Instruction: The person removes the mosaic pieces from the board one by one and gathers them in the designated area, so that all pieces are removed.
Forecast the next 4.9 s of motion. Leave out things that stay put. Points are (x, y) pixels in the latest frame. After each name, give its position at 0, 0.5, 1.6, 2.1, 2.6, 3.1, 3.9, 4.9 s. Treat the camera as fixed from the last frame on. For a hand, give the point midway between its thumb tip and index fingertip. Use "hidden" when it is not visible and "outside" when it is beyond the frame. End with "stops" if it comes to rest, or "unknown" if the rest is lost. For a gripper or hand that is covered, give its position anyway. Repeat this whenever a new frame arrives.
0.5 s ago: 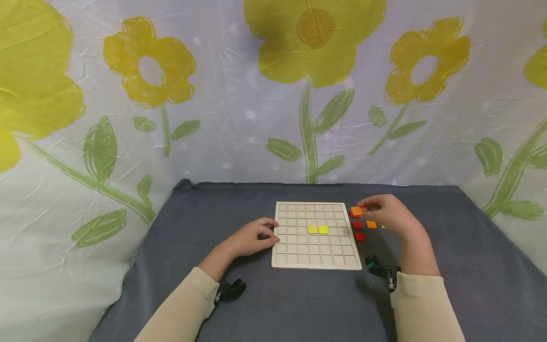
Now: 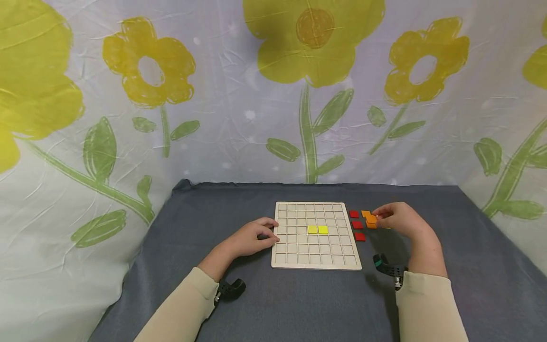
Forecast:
orange square mosaic tile: (371, 219) (375, 235) stops
pale yellow square mosaic tile: (312, 229) (312, 229) (312, 229) (312, 229) (312, 228) (312, 229) (309, 228) (332, 210)
right hand: (366, 219) (371, 234) (352, 205) (320, 210) (306, 226) (306, 229) (305, 227) (328, 209)

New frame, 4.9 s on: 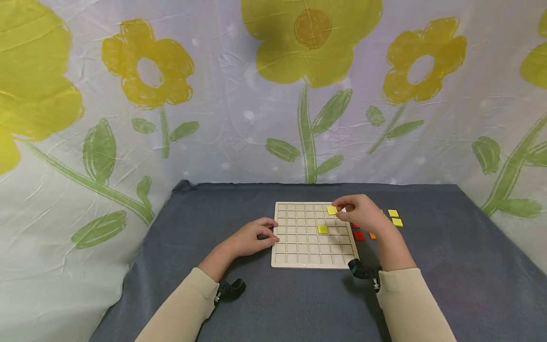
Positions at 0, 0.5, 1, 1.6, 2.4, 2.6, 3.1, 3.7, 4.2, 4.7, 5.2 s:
pale yellow square mosaic tile: (332, 210) (355, 208) (378, 215) (388, 232) stops
right hand: (327, 209) (348, 208) (371, 215) (383, 230) (373, 212) (361, 207) (329, 212) (317, 228) (317, 229) (316, 229) (319, 220)

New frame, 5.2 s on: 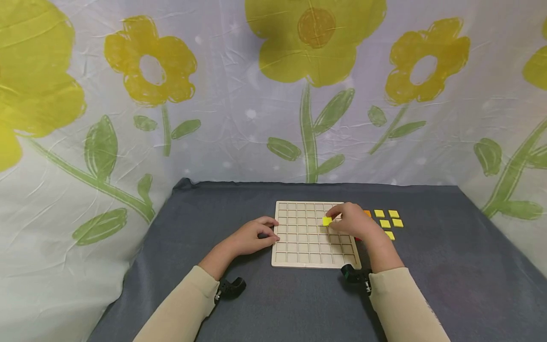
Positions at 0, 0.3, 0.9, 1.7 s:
bright yellow square mosaic tile: (327, 221) (337, 213) (367, 207) (401, 225)
right hand: (320, 220) (331, 212) (359, 208) (394, 224)

